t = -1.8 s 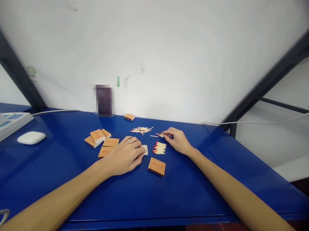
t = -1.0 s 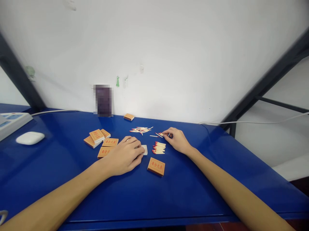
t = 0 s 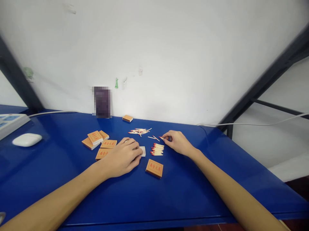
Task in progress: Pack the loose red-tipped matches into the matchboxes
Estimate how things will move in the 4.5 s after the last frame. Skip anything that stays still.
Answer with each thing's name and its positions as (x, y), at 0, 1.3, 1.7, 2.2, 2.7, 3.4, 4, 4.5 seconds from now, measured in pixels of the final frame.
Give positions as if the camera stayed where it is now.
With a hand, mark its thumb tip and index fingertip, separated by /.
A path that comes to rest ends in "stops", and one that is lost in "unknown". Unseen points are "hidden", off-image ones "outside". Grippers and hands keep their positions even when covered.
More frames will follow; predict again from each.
single red-tipped match: (156, 138) (156, 138) (156, 138) (156, 138) (155, 138) (152, 134) stops
right hand: (164, 139)/(161, 139) (168, 143)/(165, 144) (162, 142)/(159, 143) (170, 136)/(164, 133) (159, 135)/(160, 139) (153, 133)/(155, 133) (159, 135)/(156, 139) (157, 138)/(157, 139)

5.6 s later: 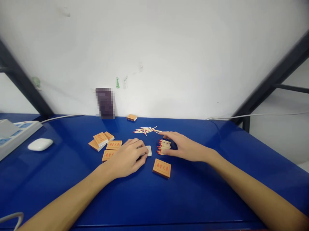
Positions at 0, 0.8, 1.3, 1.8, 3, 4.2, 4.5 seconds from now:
white matchbox tray: (148, 151) (148, 151) (148, 151) (148, 151) (148, 151) (155, 153) (155, 153)
bunch of red-tipped matches: (164, 146) (163, 146) (163, 145) (161, 145) (163, 142) (155, 153) (156, 153)
left hand: (146, 155)/(146, 158) (146, 155)/(148, 157) (146, 156)/(152, 155) (146, 157)/(148, 145) (147, 161)/(153, 144) (152, 157)/(157, 145) (149, 159)/(157, 156)
right hand: (164, 152)/(157, 134) (163, 149)/(159, 142) (162, 147)/(158, 145) (163, 146)/(157, 143) (164, 140)/(159, 139) (156, 154)/(151, 153) (165, 142)/(160, 142)

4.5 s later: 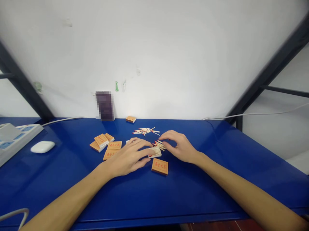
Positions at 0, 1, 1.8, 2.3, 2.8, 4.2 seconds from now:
left hand: (149, 158)/(156, 155) (148, 157)/(157, 153) (147, 154)/(150, 152) (146, 156)/(154, 151) (147, 157)/(155, 153) (149, 159)/(157, 141)
right hand: (163, 142)/(159, 141) (163, 145)/(159, 145) (161, 146)/(162, 147) (163, 144)/(161, 145) (162, 144)/(161, 145) (154, 153)/(152, 154)

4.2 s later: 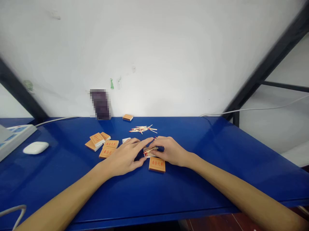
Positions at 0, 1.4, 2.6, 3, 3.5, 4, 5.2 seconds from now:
left hand: (145, 157)/(153, 138) (144, 156)/(146, 156) (142, 156)/(152, 154) (144, 156)/(152, 150) (143, 154)/(150, 145) (142, 156)/(150, 148) (143, 158)/(150, 150)
right hand: (151, 151)/(148, 152) (159, 153)/(155, 155) (161, 153)/(157, 157) (157, 152)/(153, 152) (159, 144)/(154, 141) (161, 141)/(157, 136) (162, 142)/(160, 145)

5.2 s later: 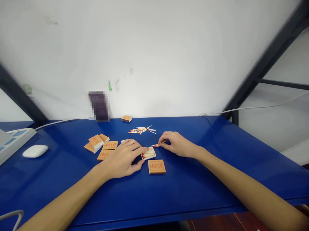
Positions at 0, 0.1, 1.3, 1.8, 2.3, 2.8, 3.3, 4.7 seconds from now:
left hand: (142, 159)/(149, 151) (142, 159)/(149, 152) (146, 159)/(154, 146) (146, 160)/(150, 151) (142, 160)/(148, 153) stops
right hand: (161, 143)/(160, 146) (161, 143)/(159, 146) (153, 151)/(151, 154) (153, 152)/(149, 154) (159, 143)/(153, 141) (161, 142)/(160, 144) (162, 143)/(163, 146) (158, 141)/(156, 139)

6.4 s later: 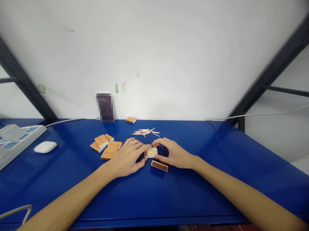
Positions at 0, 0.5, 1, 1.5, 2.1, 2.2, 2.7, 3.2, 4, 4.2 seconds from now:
white matchbox tray: (151, 153) (156, 145) (158, 144) (156, 146) (158, 145) (158, 146) (157, 145) (157, 145) (157, 146) (159, 142)
orange matchbox sleeve: (160, 166) (155, 172) (154, 171) (150, 165) (151, 165) (150, 166) (149, 171) stops
bunch of red-tipped matches: (151, 153) (156, 144) (158, 143) (156, 145) (158, 144) (158, 145) (157, 144) (157, 144) (157, 146) (159, 141)
left hand: (146, 157)/(153, 148) (151, 168)/(155, 158) (150, 180)/(155, 166) (149, 173)/(150, 161) (148, 173)/(151, 161) (148, 174)/(150, 162) (148, 158)/(150, 160) (146, 155)/(155, 155) (147, 154)/(152, 153) (145, 152)/(145, 154)
right hand: (156, 157)/(152, 147) (159, 151)/(156, 142) (159, 149)/(158, 144) (160, 150)/(159, 145) (162, 148)/(158, 143) (161, 149)/(158, 144) (163, 148)/(164, 149) (162, 152)/(159, 157) (159, 151)/(155, 145) (160, 146)/(156, 141)

